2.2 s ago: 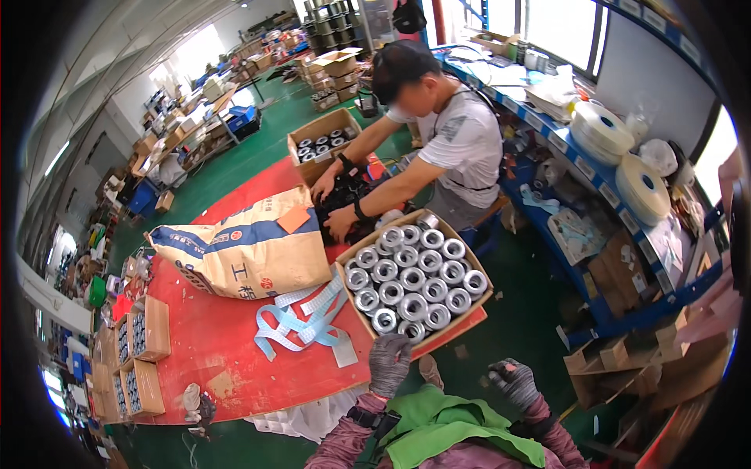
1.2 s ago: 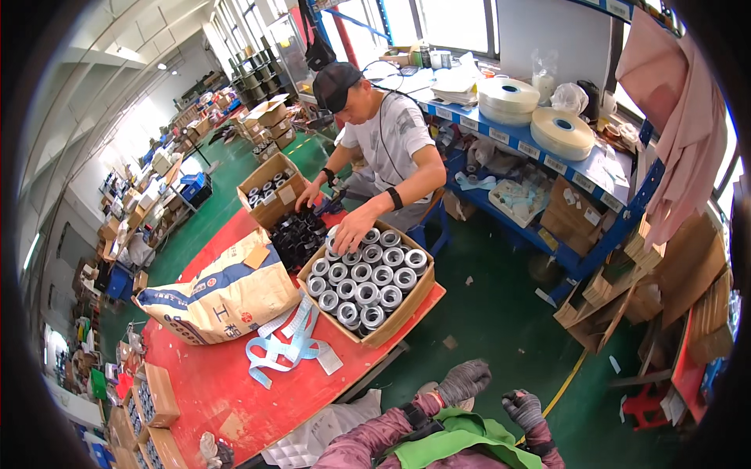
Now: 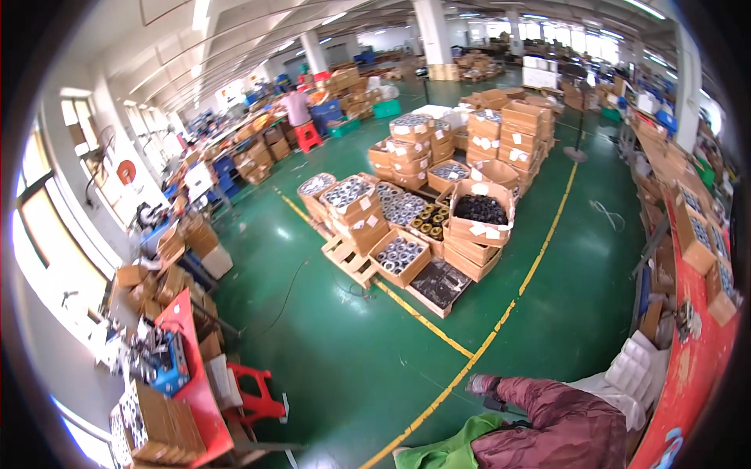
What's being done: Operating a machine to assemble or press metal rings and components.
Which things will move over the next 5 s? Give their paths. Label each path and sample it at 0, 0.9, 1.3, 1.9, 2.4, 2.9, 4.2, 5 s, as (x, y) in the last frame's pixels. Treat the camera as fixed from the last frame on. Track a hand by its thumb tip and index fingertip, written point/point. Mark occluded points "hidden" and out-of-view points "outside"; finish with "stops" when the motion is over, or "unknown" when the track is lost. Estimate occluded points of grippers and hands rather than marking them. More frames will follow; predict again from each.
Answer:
left hand: (374, 462)/(375, 460) (269, 336)/(271, 329) (259, 325)/(261, 326) (229, 244)/(231, 246) (224, 262)/(224, 265) (206, 220)/(208, 223) (183, 229)/(186, 232) (179, 230)/(182, 234)
right hand: (466, 392)/(472, 393) (425, 353)/(432, 355) (316, 243)/(318, 245) (312, 234)/(315, 235) (248, 199)/(250, 199) (253, 191)/(255, 192) (193, 198)/(194, 199) (186, 203)/(186, 204)

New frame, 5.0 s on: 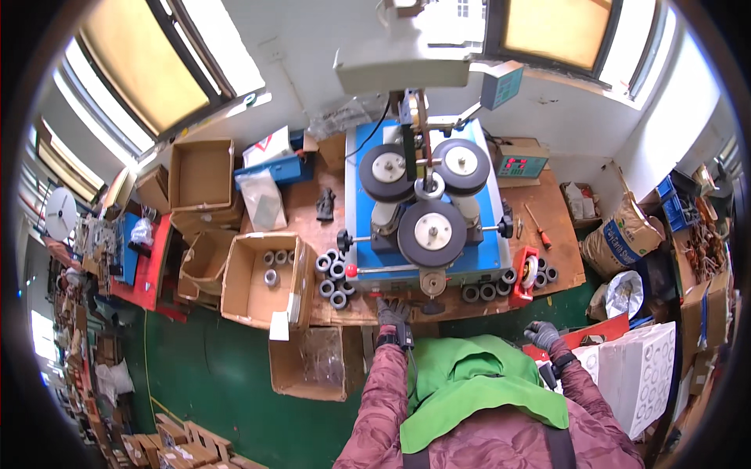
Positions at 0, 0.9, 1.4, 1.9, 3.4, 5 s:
left hand: (375, 297)/(390, 297) (376, 286)/(388, 285) (388, 285)/(393, 287) (374, 286)/(387, 287) stops
right hand: (525, 334)/(526, 331) (515, 345)/(517, 343) (515, 335)/(518, 334) (506, 338)/(508, 337) (506, 346)/(509, 344) (505, 345)/(508, 343)

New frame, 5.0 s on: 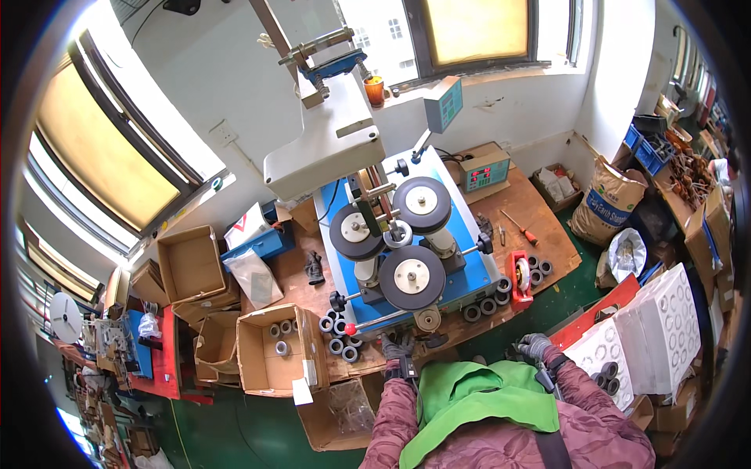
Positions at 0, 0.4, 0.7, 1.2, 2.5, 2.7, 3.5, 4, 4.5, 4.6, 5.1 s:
roller clamp lever with red knob: (378, 320) (378, 320) (378, 320) (378, 320) (378, 320) (378, 320) (378, 320) (376, 322) (384, 322) (383, 330) (418, 364)
left hand: (380, 332)/(393, 331) (381, 333)/(392, 331) (381, 333)/(392, 331) (381, 333)/(393, 331) (383, 334)/(393, 331) (386, 334)/(395, 331) (381, 339)/(390, 337) (355, 339)/(349, 334) (367, 333)/(367, 329) (379, 343)/(377, 341) (396, 248)/(400, 245)
right hand: (519, 349)/(521, 346) (520, 349)/(522, 346) (520, 349)/(522, 346) (520, 349)/(523, 346) (521, 350)/(524, 347) (522, 350)/(525, 348) (516, 318)/(518, 316) (470, 263)/(466, 264) (412, 239)/(414, 251) (411, 240)/(411, 252) (409, 240)/(405, 249)

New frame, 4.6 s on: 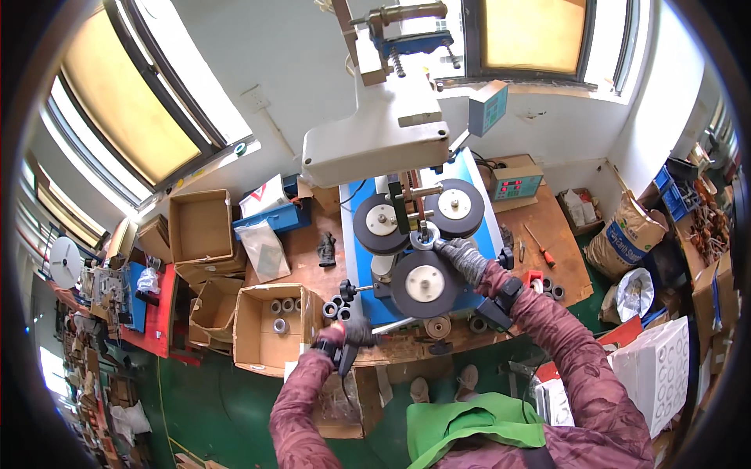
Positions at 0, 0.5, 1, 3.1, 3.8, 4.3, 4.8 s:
dark metal ring core: hidden hidden hidden (580, 408) (435, 259) (424, 241) (427, 239)
roller clamp lever with red knob: (388, 327) (419, 370) stops
left hand: (382, 340)/(380, 338) (421, 250)/(425, 246) (421, 235)/(426, 233) (359, 361)/(355, 359) (313, 391)/(314, 389) (395, 281)/(400, 271) (431, 255)/(433, 248)
right hand: (436, 242)/(434, 255) (434, 243)/(427, 250) (423, 225)/(421, 216) (595, 402)/(590, 400) (436, 278)/(439, 250) (423, 258)/(431, 223) (431, 253)/(430, 224)

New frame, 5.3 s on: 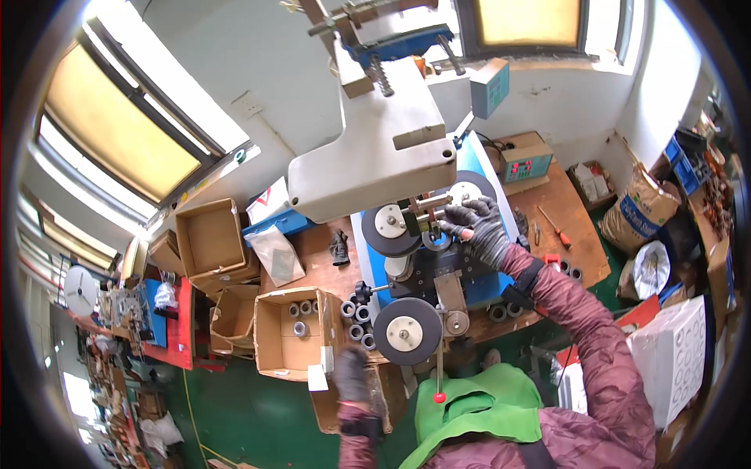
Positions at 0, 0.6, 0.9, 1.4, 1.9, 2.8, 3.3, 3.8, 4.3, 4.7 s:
roller clamp lever with red knob: (440, 368) (403, 321) (401, 319) (407, 313) (403, 315) (403, 322) stops
left hand: (366, 354)/(370, 347) (388, 313)/(389, 319) (384, 307)/(384, 309) (387, 309)/(385, 306) (379, 305)/(368, 294) (455, 315)/(454, 309) (432, 253)/(429, 249) (431, 241)/(428, 235) (433, 262)/(426, 252) (515, 331)/(513, 319)
right hand: (459, 241)/(443, 227) (458, 243)/(443, 227) (487, 231)/(484, 212) (525, 222)/(522, 210) (421, 115)/(417, 97) (465, 328)/(465, 322) (481, 321)/(480, 316) (472, 249)/(471, 243) (433, 210)/(429, 207) (441, 213)/(438, 202)

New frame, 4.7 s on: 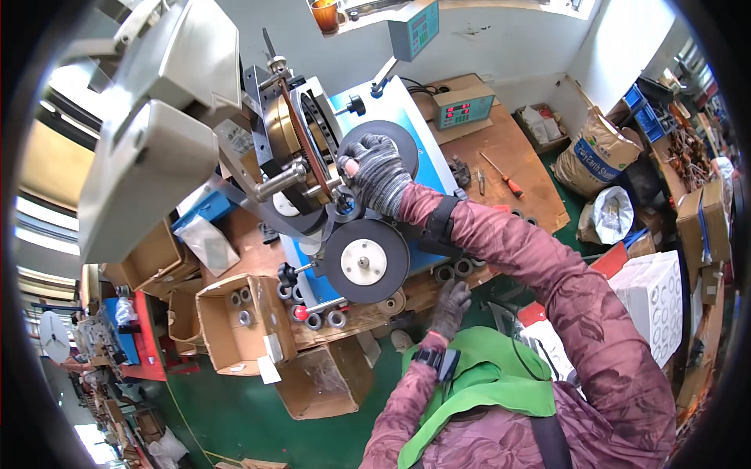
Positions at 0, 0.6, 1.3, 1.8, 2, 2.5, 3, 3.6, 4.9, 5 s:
left hand: (465, 296)/(461, 282) (406, 317)/(413, 316) (368, 382)/(370, 383) (359, 387)/(361, 387) (355, 384)/(357, 384) (359, 381)/(361, 382) (359, 375)/(356, 373) (354, 381)/(355, 381) (348, 384)/(346, 375) (392, 373)/(394, 360)
right hand: (351, 176)/(345, 163) (352, 175)/(349, 163) (355, 176)/(354, 164) (352, 187)/(350, 173) (352, 187)/(349, 171) (353, 190)/(347, 171) (354, 189)/(348, 172) (352, 189)/(349, 172) (395, 283)/(389, 275) (391, 365)/(383, 356)

